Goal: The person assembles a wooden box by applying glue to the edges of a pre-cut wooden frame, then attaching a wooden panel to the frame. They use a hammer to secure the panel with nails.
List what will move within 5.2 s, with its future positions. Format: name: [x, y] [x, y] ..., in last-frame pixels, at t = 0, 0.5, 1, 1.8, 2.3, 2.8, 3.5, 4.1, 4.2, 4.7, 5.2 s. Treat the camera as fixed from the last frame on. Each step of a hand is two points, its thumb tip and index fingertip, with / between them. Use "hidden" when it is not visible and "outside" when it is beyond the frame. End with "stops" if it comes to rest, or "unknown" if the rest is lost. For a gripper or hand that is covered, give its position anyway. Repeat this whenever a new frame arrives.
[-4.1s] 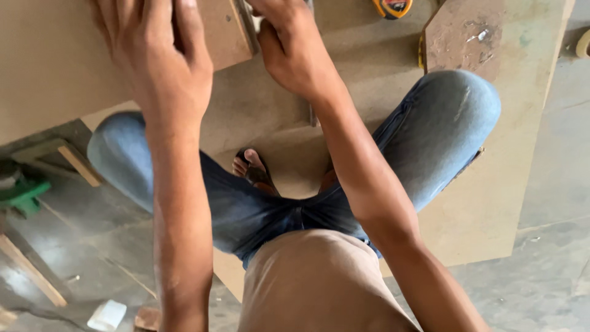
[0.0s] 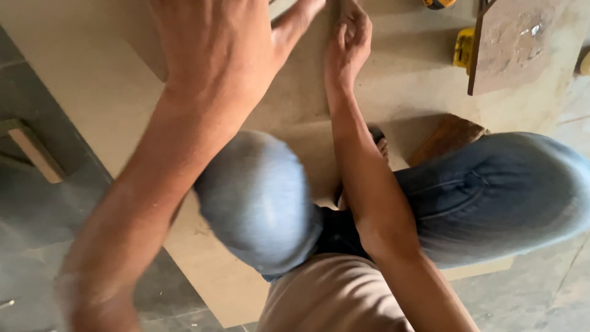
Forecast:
hammer with wooden handle: [345, 23] [351, 24] outside outside outside outside outside outside outside outside outside
right hand: [347, 5]/outside outside outside [445, 16]/outside [441, 18]/outside [453, 10]/outside outside [533, 22]/outside [554, 19]/outside [565, 45]/outside outside

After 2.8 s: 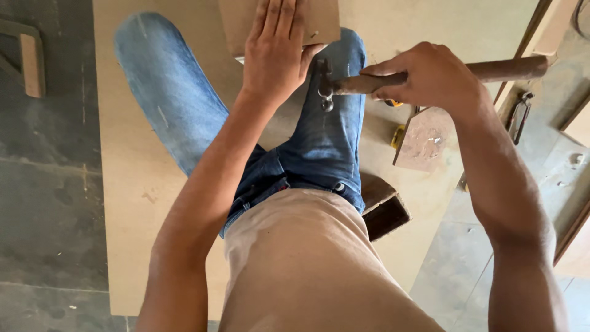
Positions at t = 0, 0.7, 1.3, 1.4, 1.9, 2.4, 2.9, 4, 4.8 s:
wooden box with panel: [278, 18] [278, 21] [277, 12] [278, 9] [276, 3] outside [277, 4] [277, 7] [279, 13]
hammer with wooden handle: [419, 77] [413, 104] [408, 83] [411, 81] [401, 72] [487, 102] [528, 136] [368, 93] [365, 98]
left hand: [322, 44]/outside [311, 47]/outside [315, 48]/outside [314, 47]/outside [317, 49]/[296, 1] [314, 49]/[296, 0] [316, 50]/[297, 3] [317, 47]/outside [291, 41]/outside
right hand: [379, 99]/[367, 73] [401, 98]/[404, 86] [400, 112]/[418, 100] [404, 111]/[423, 96] [402, 121]/[422, 102] [410, 135]/[413, 138] [389, 128]/[404, 112] [370, 128]/[393, 108] [362, 118]/[380, 100]

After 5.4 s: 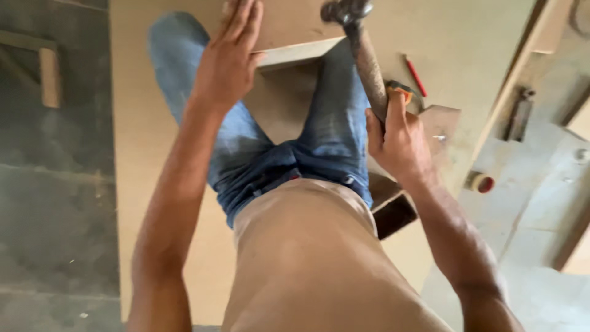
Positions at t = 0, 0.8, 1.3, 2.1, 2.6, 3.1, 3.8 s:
wooden box with panel: [284, 22] [291, 14] outside [295, 11] [298, 12] [303, 18] [302, 26]
hammer with wooden handle: [373, 83] [369, 83] [380, 78] [408, 77] [380, 98] [387, 67] [387, 67]
left hand: [266, 53]/outside [285, 75]/[295, 39] [288, 68]/[294, 34] [329, 51]/[306, 2] [353, 25]/outside [342, 28]/outside [292, 45]/outside
right hand: [374, 113]/[394, 93] [364, 112]/[384, 95] [361, 105]/[381, 90] [382, 97]/[396, 92] [367, 94]/[377, 98] [388, 62]/[395, 56] [346, 57]/[346, 34]

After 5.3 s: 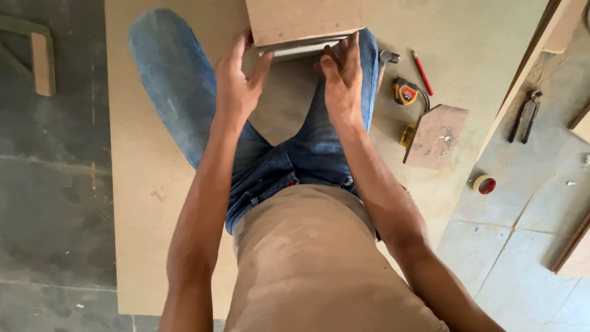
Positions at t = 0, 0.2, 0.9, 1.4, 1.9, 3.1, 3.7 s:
wooden box with panel: [306, 20] [308, 19] [309, 13] outside outside outside outside
left hand: [270, 54]/[255, 26] [272, 51]/[238, 3] unknown
right hand: [327, 60]/[357, 29] [332, 67]/[358, 32] [337, 68]/[355, 33] [310, 65]/[340, 28] outside outside [358, 34]/[377, 12]

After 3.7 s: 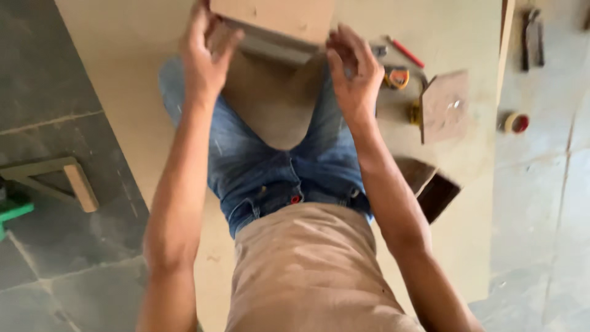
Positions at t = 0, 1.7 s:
wooden box with panel: [274, 20] [275, 56]
right hand: [333, 52]/[343, 27] [330, 54]/[333, 58]

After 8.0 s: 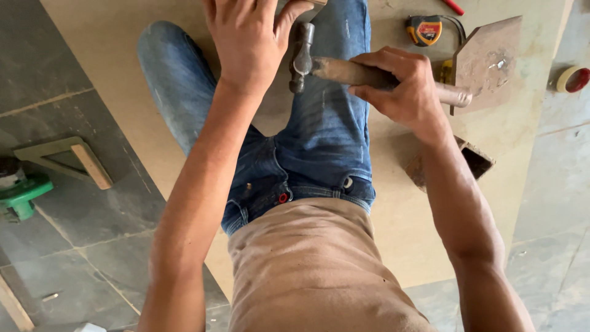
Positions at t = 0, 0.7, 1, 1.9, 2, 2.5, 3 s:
wooden box with panel: hidden [282, 1] [279, 1] outside outside outside outside
hammer with wooden handle: [373, 77] [384, 80] [387, 99] [386, 88] [388, 74] [350, 55] [430, 37]
right hand: [351, 90]/[358, 57] [371, 79]/[381, 63] [350, 100]/[359, 77] [367, 80]/[373, 80] [372, 55]/[379, 55] [343, 20]/[344, 4] [410, 35]/[415, 23]

